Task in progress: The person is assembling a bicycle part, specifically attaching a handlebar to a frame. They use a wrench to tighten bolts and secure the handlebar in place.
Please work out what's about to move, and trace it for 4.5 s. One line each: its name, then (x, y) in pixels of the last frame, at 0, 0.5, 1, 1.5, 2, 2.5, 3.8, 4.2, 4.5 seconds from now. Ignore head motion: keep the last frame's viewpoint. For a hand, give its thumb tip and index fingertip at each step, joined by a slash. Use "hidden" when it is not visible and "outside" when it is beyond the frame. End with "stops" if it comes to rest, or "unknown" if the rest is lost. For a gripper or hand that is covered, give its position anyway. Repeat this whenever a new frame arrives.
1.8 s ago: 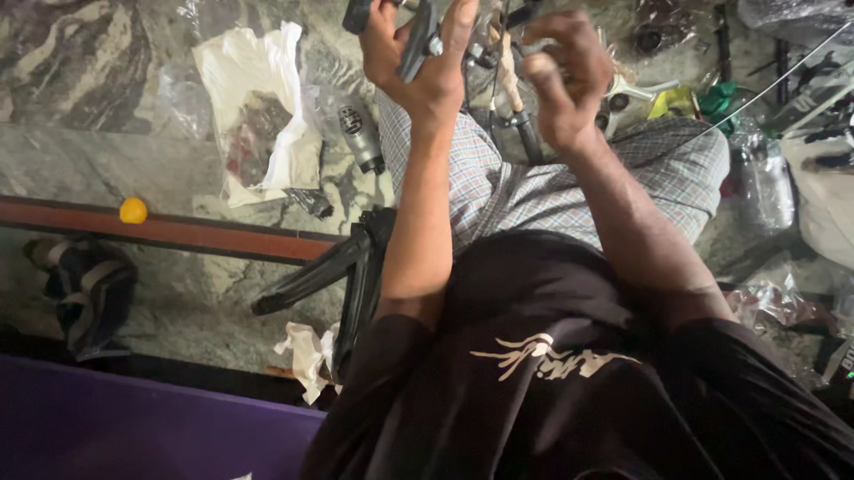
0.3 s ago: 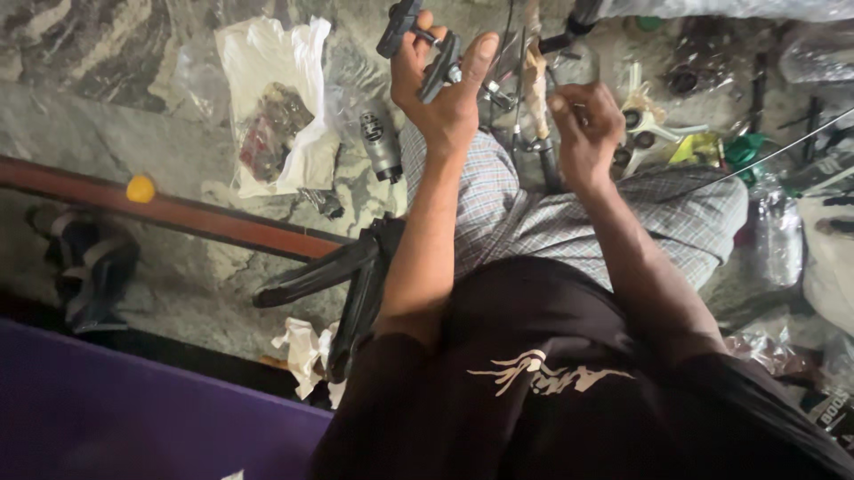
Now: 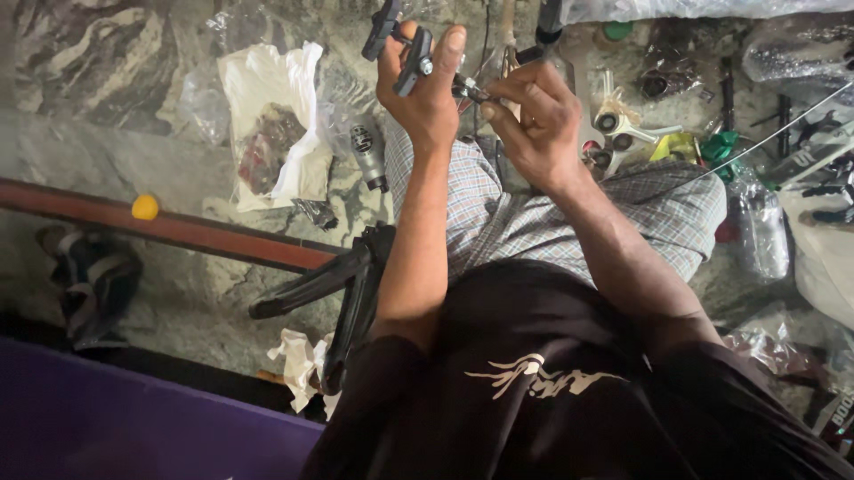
black bicycle brake caliper with pads: (430, 67) (428, 58) (423, 50) (433, 51) (437, 51) (439, 51) stops
left hand: (453, 39)/(426, 38) (447, 29)/(420, 11) (446, 29)/(444, 15) (453, 22)/(438, 36) (462, 24)/(442, 36) (464, 25)/(443, 37) (457, 29)/(446, 20) (468, 25)/(457, 29) (461, 28)/(442, 13)
right hand: (488, 106)/(495, 85) (483, 102)/(484, 91) (477, 99)/(488, 91) (486, 88)/(505, 94) (489, 89)/(506, 97) (493, 90)/(507, 98) (494, 87)/(513, 98) (500, 87)/(515, 96) (501, 88)/(520, 98)

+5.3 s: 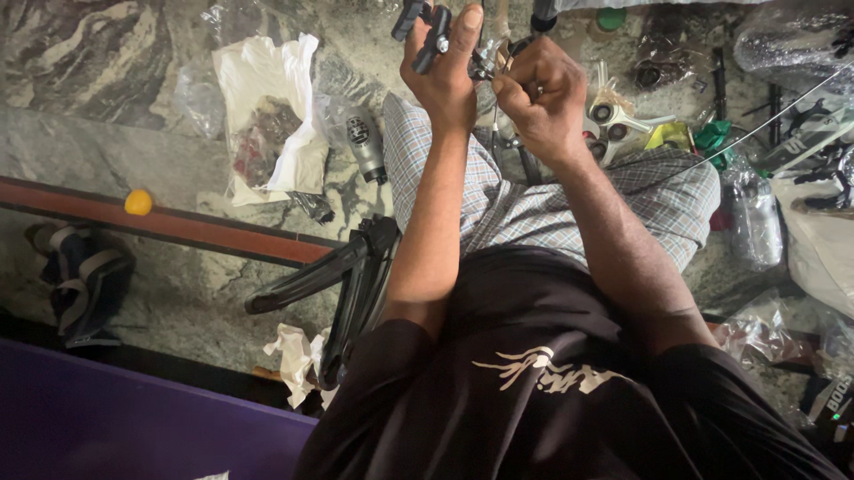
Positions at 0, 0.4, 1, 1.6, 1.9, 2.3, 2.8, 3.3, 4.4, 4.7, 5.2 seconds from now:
black bicycle brake caliper with pads: (448, 44) (449, 44) (449, 44) (435, 44) (434, 45) (435, 46) (436, 44) (437, 45) (437, 40) (453, 46) (479, 49)
left hand: (470, 19)/(457, 15) (475, 19)/(448, 4) (476, 17)/(458, 10) (447, 17)/(451, 9) (448, 18)/(443, 3) (451, 20)/(447, 9) (456, 20)/(447, 11) (468, 24)/(447, 3) (456, 14)/outside (487, 26)/(442, 6) (530, 46)/(481, 20)
right hand: (502, 82)/(520, 92) (502, 81)/(521, 95) (499, 81)/(517, 91) (496, 82)/(512, 89) (490, 82)/(512, 90) (492, 80)/(512, 90) (495, 80)/(512, 90) (497, 79)/(514, 91) (501, 93)/(504, 79) (516, 75)/(513, 65) (512, 78)/(523, 84)

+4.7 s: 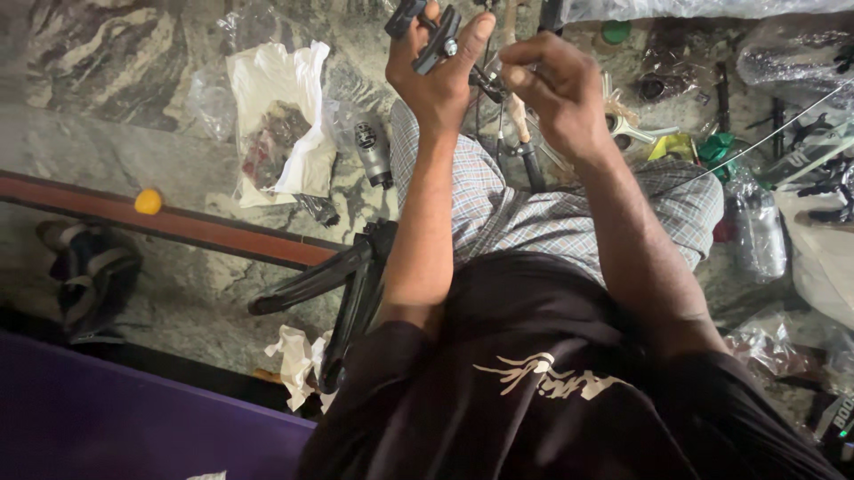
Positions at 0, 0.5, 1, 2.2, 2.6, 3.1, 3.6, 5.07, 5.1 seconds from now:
black bicycle brake caliper with pads: (448, 48) (474, 51) (486, 56) (485, 56) (490, 57) (494, 67) (502, 70) (448, 73) (449, 75)
left hand: (480, 28)/(438, 10) (520, 46)/(474, 22) (532, 53)/(483, 35) (523, 43)/(488, 22) (528, 48)/(501, 25) (534, 55)/(485, 26) (530, 79)/(524, 17) (459, 74)/(441, 29) (461, 79)/(441, 34)
right hand: (509, 76)/(506, 67) (506, 81)/(517, 88) (516, 85)/(512, 79) (542, 113)/(533, 78) (536, 112)/(520, 80) (556, 119)/(537, 101) (540, 120)/(522, 101) (519, 118)/(523, 114) (523, 115)/(525, 109)

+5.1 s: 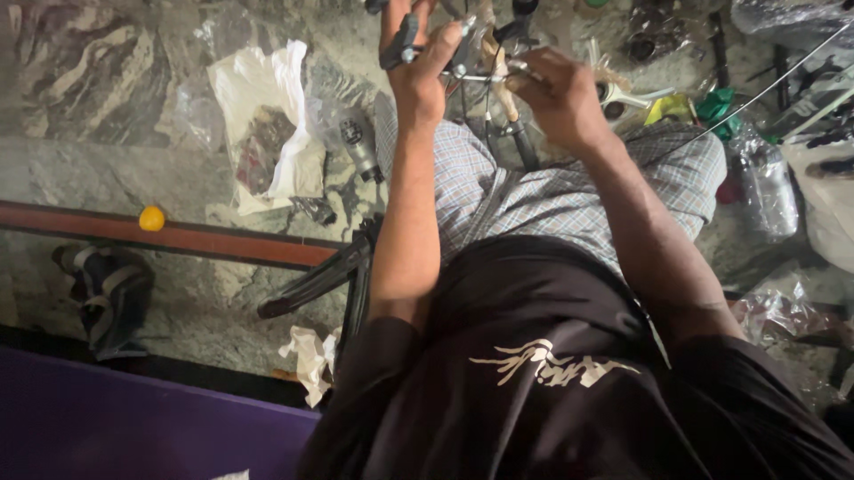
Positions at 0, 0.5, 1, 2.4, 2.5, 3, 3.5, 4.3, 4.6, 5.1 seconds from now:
black bicycle brake caliper with pads: (432, 47) (431, 58) (464, 50) (486, 52) (488, 53) (477, 49) (482, 50) (492, 54) (488, 53) (496, 69)
left hand: (445, 50)/(417, 4) (445, 41)/(432, 45) (462, 14)/(445, 28) (523, 33)/(487, 21) (525, 32)/(485, 21) (508, 29)/(463, 28) (508, 19)/(505, 31) (522, 39)/(481, 18) (513, 32)/(504, 24) (536, 60)/(472, 25)
right hand: (514, 81)/(516, 74) (552, 66)/(539, 45) (533, 77)/(532, 43) (519, 98)/(508, 73) (521, 94)/(509, 73) (526, 95)/(519, 59) (519, 94)/(511, 63) (531, 97)/(524, 61) (523, 100)/(515, 72) (541, 124)/(527, 124)

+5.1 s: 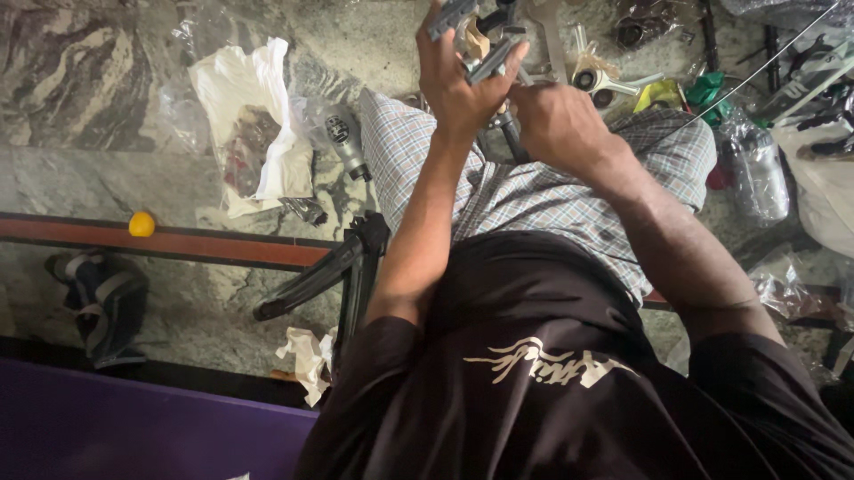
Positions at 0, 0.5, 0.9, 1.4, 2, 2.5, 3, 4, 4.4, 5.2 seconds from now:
black bicycle brake caliper with pads: (483, 53) (491, 54) (531, 62) (565, 61) (535, 94) (484, 129) (449, 99) (426, 102) (432, 91) (446, 98)
left hand: (523, 43)/(455, 9) (531, 60)/(457, 4) (558, 75)/(485, 18) (576, 78)/(477, 8) (485, 83)/(500, 71) (494, 105)/(506, 98) (471, 76)/(474, 72) (471, 72)/(482, 74) (469, 65)/(481, 66) (476, 75)/(482, 70)
right hand: (531, 109)/(518, 109) (536, 117)/(525, 88) (520, 96)/(511, 73) (546, 63)/(518, 62) (534, 38)/(528, 39) (485, 51)/(478, 43) (512, 62)/(516, 94) (522, 83)/(522, 79) (522, 66)/(516, 68) (505, 82)/(505, 78)

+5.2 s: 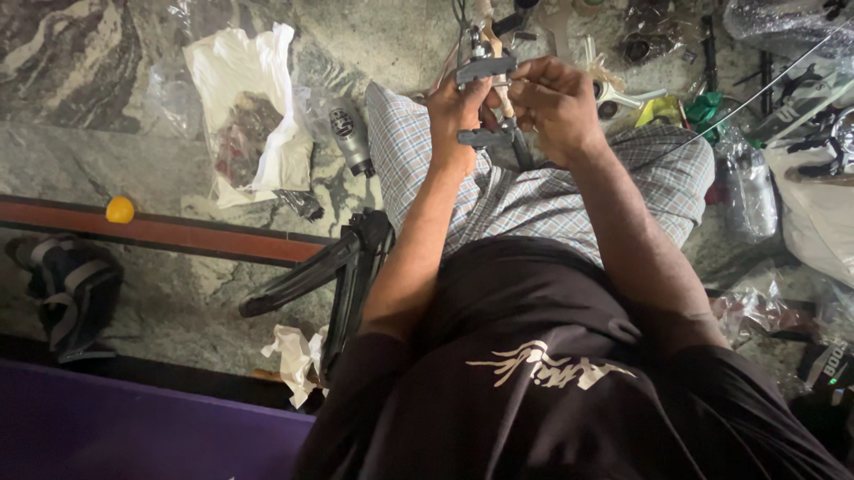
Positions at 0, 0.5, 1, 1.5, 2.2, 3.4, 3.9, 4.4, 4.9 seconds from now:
black bicycle brake caliper with pads: (480, 91) (485, 93) (471, 88) (410, 75) (366, 128) (366, 128) (366, 128) (366, 128) (447, 146)
black plastic mudguard: (303, 276) (303, 276) (303, 276) (303, 276) (303, 276) (288, 175) (543, 81) (565, 103) (532, 109)
left hand: (488, 73)/(492, 69) (490, 79)/(492, 71) (476, 72)/(487, 72) (423, 56)/(447, 63) (396, 136)/(403, 134) (265, 155)/(260, 156) (541, 33)/(531, 22) (223, 137)/(230, 127) (433, 123)/(438, 119)
right hand: (516, 83)/(517, 79) (529, 81)/(526, 75) (525, 77)/(535, 78) (448, 66)/(443, 66) (436, 78)/(429, 78) (463, 57)/(456, 65) (470, 106)/(454, 103) (464, 114)/(457, 104) (468, 93)/(458, 92)

